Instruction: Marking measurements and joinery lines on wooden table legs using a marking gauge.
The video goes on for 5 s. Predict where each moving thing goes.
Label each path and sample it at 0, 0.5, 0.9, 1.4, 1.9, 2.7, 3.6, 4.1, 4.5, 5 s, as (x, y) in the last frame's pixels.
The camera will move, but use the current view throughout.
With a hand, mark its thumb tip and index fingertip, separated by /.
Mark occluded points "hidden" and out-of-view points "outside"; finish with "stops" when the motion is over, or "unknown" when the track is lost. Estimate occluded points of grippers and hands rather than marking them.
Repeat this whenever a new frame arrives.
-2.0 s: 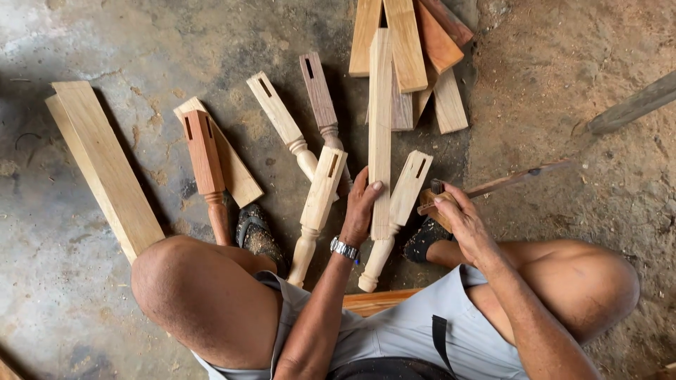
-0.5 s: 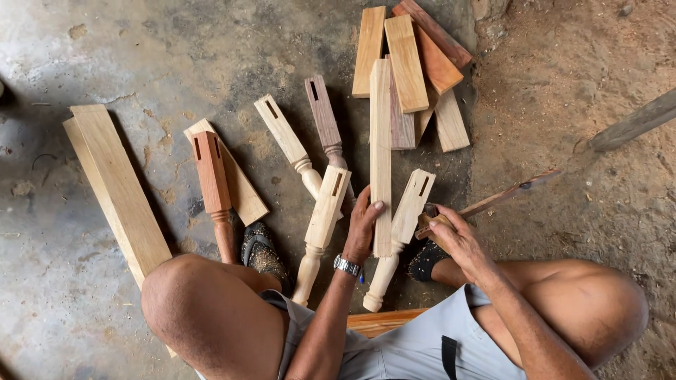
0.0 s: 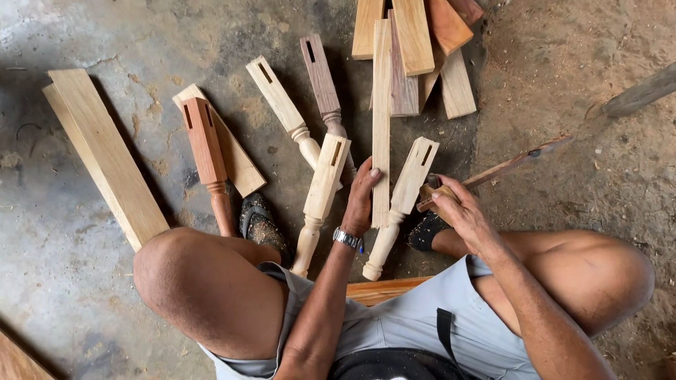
wooden marking gauge: (441, 197) (437, 200) (438, 200) (436, 201) (441, 196) (567, 66) (564, 55) (561, 81) (542, 81) (520, 83)
short pale wooden plank: (381, 123) (379, 124) (372, 154) (374, 166) (372, 166) (367, 154) (364, 149) (365, 140) (363, 126) (360, 133)
left hand: (377, 173)/(378, 155) (378, 170)/(374, 157) (371, 172)/(364, 159) (360, 162)/(364, 163) (359, 168)/(361, 165) (355, 179)/(373, 188) (374, 205)/(355, 187) (382, 194)/(364, 177) (380, 177)/(366, 177) (386, 191)/(365, 189)
right hand: (437, 197)/(437, 180) (436, 198)/(435, 181) (437, 198)/(436, 181) (436, 199)/(433, 183) (443, 190)/(442, 173) (606, 56)/(560, 57) (619, 43)/(563, 35) (585, 68)/(533, 67) (584, 51)/(549, 42) (559, 54)/(519, 50)

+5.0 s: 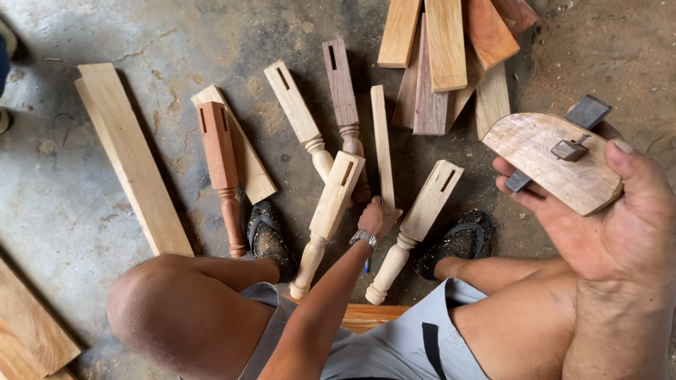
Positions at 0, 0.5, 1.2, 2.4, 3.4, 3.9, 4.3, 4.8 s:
wooden marking gauge: (553, 160) (490, 158) (490, 155) (481, 155) (482, 152) (468, 154) (458, 151) (461, 152)
short pale wooden plank: (382, 147) (369, 162) stops
pale turned table leg: (326, 221) (332, 214) (330, 215) (334, 217) (297, 213) stops
left hand: (402, 212)/(381, 206) (340, 205)/(333, 201) (338, 219)/(315, 215) (353, 227)/(322, 223) (317, 216)/(296, 214) (320, 215)/(301, 214) (327, 220)/(308, 221) (321, 213)/(302, 215)
right hand: (609, 144)/(561, 113) (539, 150)/(490, 123) (527, 141)/(490, 111) (526, 138)/(481, 119) (510, 140)/(483, 117) (492, 140)/(467, 121) (476, 137)/(458, 118) (478, 138)/(457, 120)

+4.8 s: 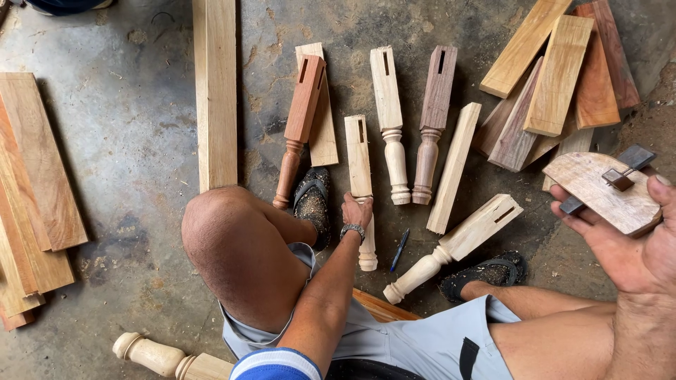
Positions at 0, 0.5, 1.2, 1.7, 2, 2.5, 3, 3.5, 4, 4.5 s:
wooden marking gauge: (604, 190) (593, 188) (596, 195) (583, 199) (570, 217) (534, 226) (546, 238) (533, 236) (535, 238) (528, 235)
pale wooden plank with scribed lines: (322, 116) (322, 116) (326, 94) (364, 93) (398, 146) (418, 302) (402, 256) (411, 270) (405, 261) (401, 266)
pale turned table leg: (361, 190) (380, 213) stops
left hand: (370, 198)/(349, 193) (355, 170)/(339, 165) (346, 139)/(320, 124) (377, 181)/(375, 132) (393, 82)/(431, 106) (455, 258)/(457, 219) (391, 211)/(440, 211) (417, 237)/(430, 207) (407, 223)/(420, 196) (406, 211)/(424, 230)
right hand: (651, 182)/(602, 162) (642, 177)/(591, 158) (632, 183)/(599, 165) (628, 188)/(596, 165) (613, 206)/(577, 184) (555, 221)/(550, 200) (583, 240)/(572, 220) (563, 235)/(556, 215) (567, 238)/(560, 217) (557, 235)/(546, 216)

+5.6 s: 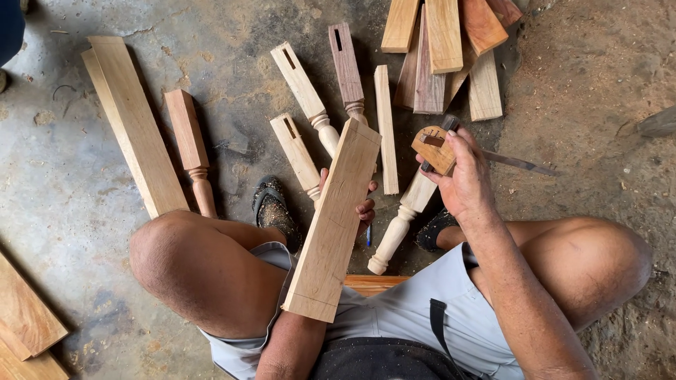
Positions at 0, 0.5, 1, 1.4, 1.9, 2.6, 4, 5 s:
wooden marking gauge: (436, 149) (436, 151) (438, 152) (429, 151) (425, 147) (425, 153) (421, 155) (413, 161)
pale wooden plank with scribed lines: (334, 220) (342, 220) (355, 219) (375, 238) (387, 249) stops
left hand: (322, 171)/(368, 181) (331, 168)/(371, 173) (341, 171)/(364, 184) (379, 187)/(376, 169) (394, 197)/(386, 178) (395, 193)/(389, 177) (395, 195)/(387, 178) (395, 192)/(389, 188)
right hand: (453, 135)/(443, 126) (453, 137)/(442, 128) (456, 139)/(444, 132) (438, 136)/(434, 130) (435, 134)/(435, 124) (441, 139)/(431, 131) (440, 138)/(422, 133) (426, 144)/(421, 139)

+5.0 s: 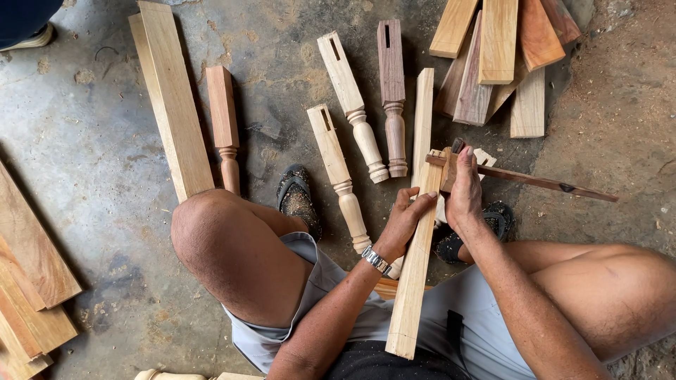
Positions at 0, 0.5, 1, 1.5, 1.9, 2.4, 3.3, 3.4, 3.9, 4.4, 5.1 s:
wooden marking gauge: (452, 168) (450, 169) (451, 168) (452, 163) (450, 164) (496, 148) (609, 153) (636, 157) outside (585, 179) (563, 167)
pale wooden plank with scribed lines: (416, 255) (415, 256) (414, 255) (414, 259) (413, 260) (395, 252) (370, 239) (376, 244) (435, 245) (481, 236) (488, 239)
left hand: (431, 197)/(421, 191) (431, 197)/(421, 193) (429, 195)/(421, 192) (430, 201)/(418, 183) (430, 202)/(418, 184) (408, 194)/(404, 184) (378, 181)/(385, 201) (391, 189)/(394, 205) (464, 202)/(455, 206) (513, 199)/(502, 185) (519, 206)/(511, 177)
right hand: (473, 152)/(461, 147) (471, 154)/(467, 150) (475, 155)/(469, 150) (454, 156)/(459, 138) (454, 155)/(459, 142) (510, 137)/(501, 130) (641, 153)/(625, 137) outside/(666, 134) outside (602, 174)/(596, 164) (563, 167)/(578, 157)

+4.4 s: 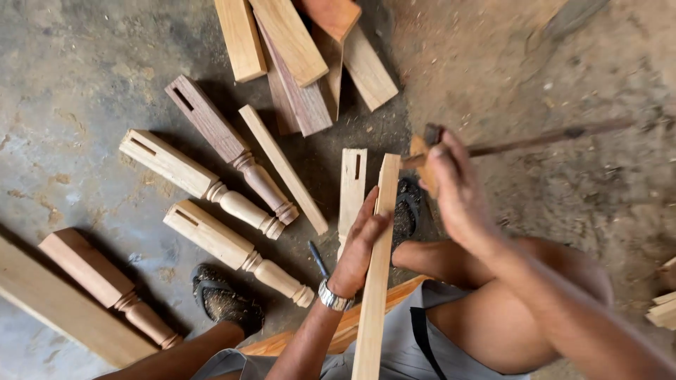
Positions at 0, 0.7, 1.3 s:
wooden marking gauge: (431, 160) (403, 161) (453, 125)
pale wooden plank with scribed lines: (377, 268) (374, 286) (363, 273)
left hand: (382, 217)/(375, 191) (380, 241)/(366, 197) (366, 225)/(356, 199)
right hand: (438, 154)/(436, 132) (399, 169)/(415, 137) (481, 120)/(474, 103)

